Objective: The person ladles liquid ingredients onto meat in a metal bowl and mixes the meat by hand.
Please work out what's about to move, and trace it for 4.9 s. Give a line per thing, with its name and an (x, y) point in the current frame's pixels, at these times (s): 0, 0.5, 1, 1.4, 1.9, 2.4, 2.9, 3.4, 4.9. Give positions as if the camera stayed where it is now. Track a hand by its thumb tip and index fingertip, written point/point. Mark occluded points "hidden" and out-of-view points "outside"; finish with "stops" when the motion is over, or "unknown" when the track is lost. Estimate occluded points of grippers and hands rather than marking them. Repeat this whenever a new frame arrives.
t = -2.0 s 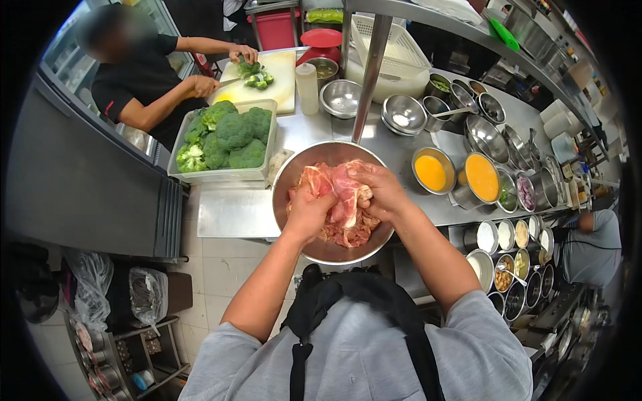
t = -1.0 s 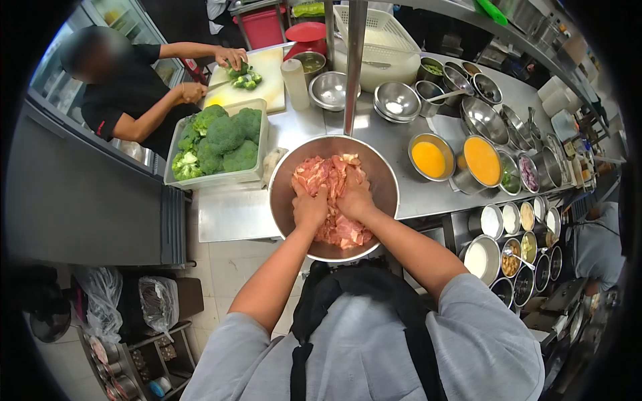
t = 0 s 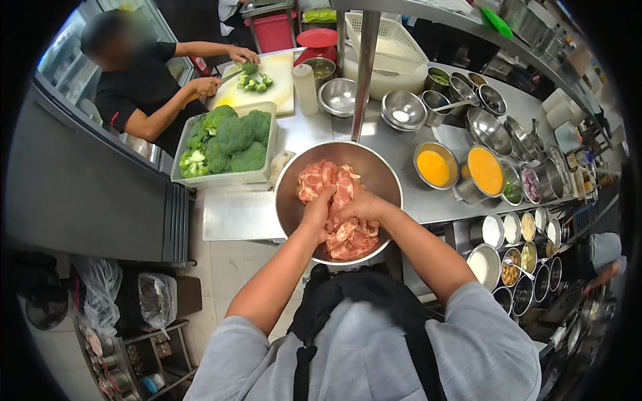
left hand: (333, 188)/(342, 189) (320, 184)/(308, 188) (333, 179)/(335, 176) (326, 185)/(321, 170) (312, 182)/(332, 183) (320, 171)/(326, 166) (337, 173)/(338, 167) (319, 185)/(322, 188) (319, 168)/(335, 170)
right hand: (338, 217)/(347, 173) (342, 190)/(350, 162) (341, 197)/(334, 189) (350, 180)/(349, 171) (329, 189)/(330, 183) (349, 175)/(342, 156) (336, 165)/(333, 144) (358, 186)/(359, 197) (336, 173)/(334, 169)

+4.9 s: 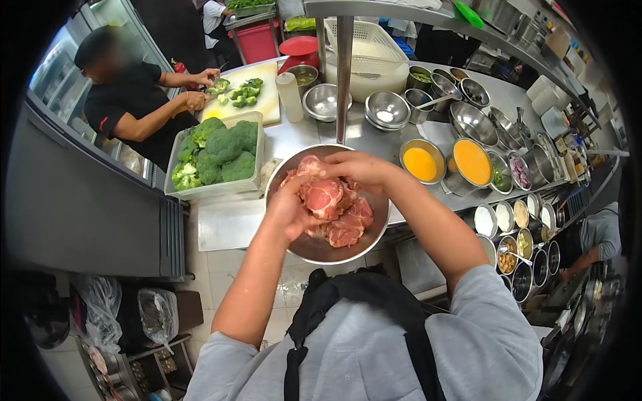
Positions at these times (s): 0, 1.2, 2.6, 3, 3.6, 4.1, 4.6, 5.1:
pile of raw meat slices: (328, 202) (324, 196) (323, 202) (328, 188) (331, 203) (328, 206) (322, 205) (318, 206)
left hand: (305, 170)/(321, 172) (318, 162)/(307, 150) (324, 196)/(335, 200) (331, 188)/(326, 162) (311, 206)/(305, 191) (312, 181)/(307, 172) (304, 182)/(296, 165) (293, 190)/(288, 179)
right hand: (322, 174)/(320, 171) (332, 158)/(338, 143) (332, 193)/(327, 187) (327, 178)/(317, 148) (329, 166)/(323, 148) (332, 191)/(332, 171) (325, 194)/(327, 172) (315, 192)/(318, 183)

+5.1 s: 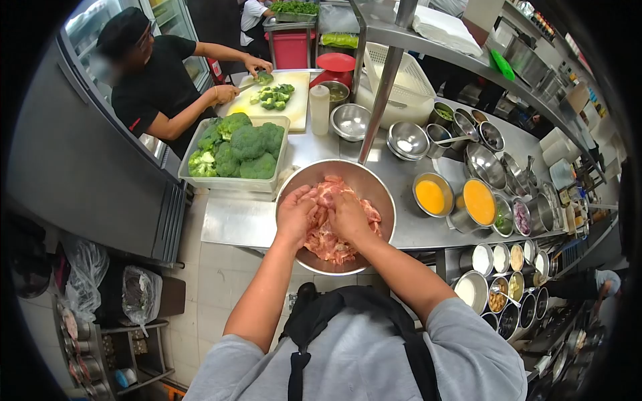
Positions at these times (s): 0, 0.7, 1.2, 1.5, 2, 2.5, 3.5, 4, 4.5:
left hand: (313, 199)/(308, 188) (326, 213)/(324, 200) (331, 210)/(335, 198) (313, 201)/(320, 197) (327, 199)/(327, 196) (315, 212)/(313, 208) (314, 196)/(314, 205) (337, 191)/(341, 188) (314, 199)/(325, 203)
right hand: (331, 205)/(336, 197) (349, 197)/(347, 197) (357, 183)/(348, 181) (351, 206)/(358, 188) (341, 192)/(338, 180) (334, 188)/(335, 183) (360, 200)/(345, 206) (344, 190)/(337, 189) (355, 201)/(353, 209)

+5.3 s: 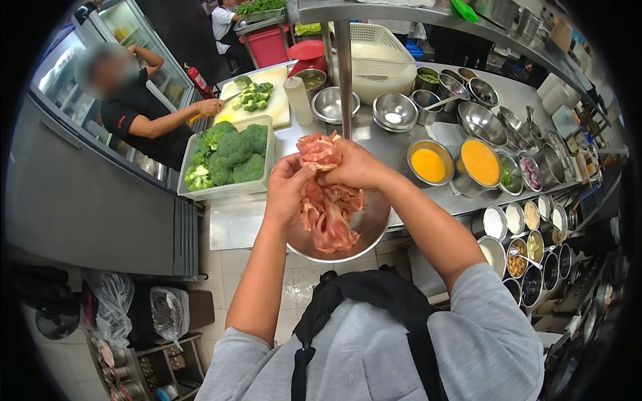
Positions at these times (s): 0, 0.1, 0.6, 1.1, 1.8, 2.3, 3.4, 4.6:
pile of raw meat slices: (327, 194) (329, 203) (334, 207) (330, 207) (326, 202) (326, 206) (328, 214) (329, 211)
left hand: (311, 165)/(306, 154) (305, 173)/(306, 168) (313, 183)/(328, 183) (314, 168)/(314, 177) (317, 184)/(310, 162) (309, 180)/(303, 166) (308, 191)/(316, 187) (320, 205)/(312, 185)
right hand: (321, 178)/(322, 149) (327, 190)/(326, 158) (324, 182)/(319, 186) (357, 181)/(342, 189) (332, 190)/(323, 177) (328, 171)/(321, 158) (318, 188)/(312, 182) (338, 194)/(327, 187)

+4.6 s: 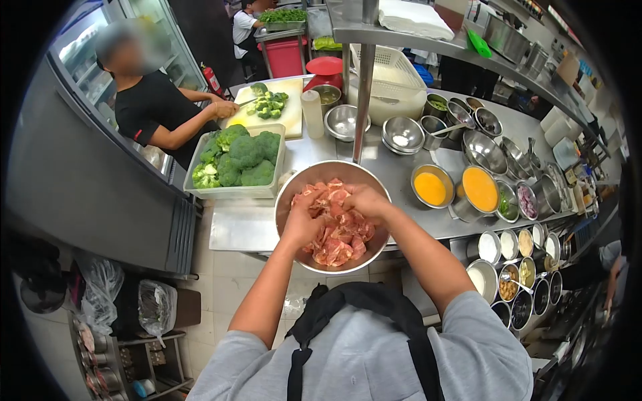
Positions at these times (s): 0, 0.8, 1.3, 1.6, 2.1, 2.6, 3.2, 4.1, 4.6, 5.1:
left hand: (326, 216)/(320, 195) (308, 188)/(313, 193) (287, 187)/(296, 191) (303, 203)/(312, 204) (332, 210)/(330, 192) (325, 189)/(325, 183) (310, 220)/(310, 211) (317, 193)/(322, 183) (330, 234)/(325, 229) (323, 202)/(331, 205)
right hand: (345, 207)/(334, 199) (337, 206)/(337, 203) (351, 185)/(350, 190) (353, 199)/(359, 201) (345, 202)/(334, 190) (345, 204)/(334, 184) (334, 212)/(337, 207) (349, 180)/(348, 173) (353, 225)/(357, 219) (332, 204)/(326, 210)

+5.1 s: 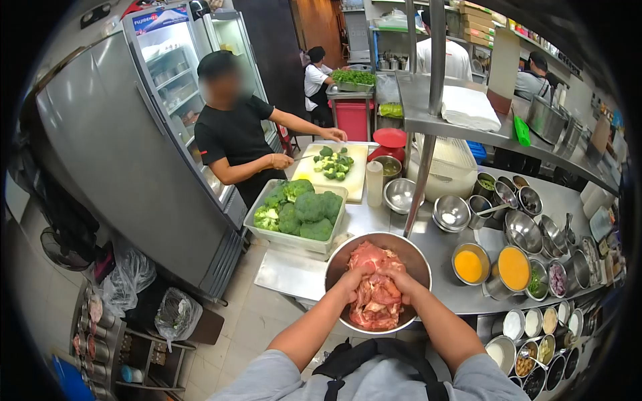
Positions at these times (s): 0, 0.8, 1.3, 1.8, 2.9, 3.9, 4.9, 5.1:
left hand: (371, 266)/(378, 270) (362, 263)/(380, 268) (364, 243)/(374, 248) (389, 260)/(387, 266) (373, 260)/(388, 265) (385, 257)/(385, 263) (380, 265)/(390, 270) (378, 269)/(387, 269)
right hand: (380, 269)/(373, 273) (376, 271)/(372, 273) (396, 252)/(390, 250) (389, 259)/(377, 263) (386, 257)/(380, 256) (388, 266)/(377, 267) (376, 264)/(372, 262) (383, 265)/(370, 248)

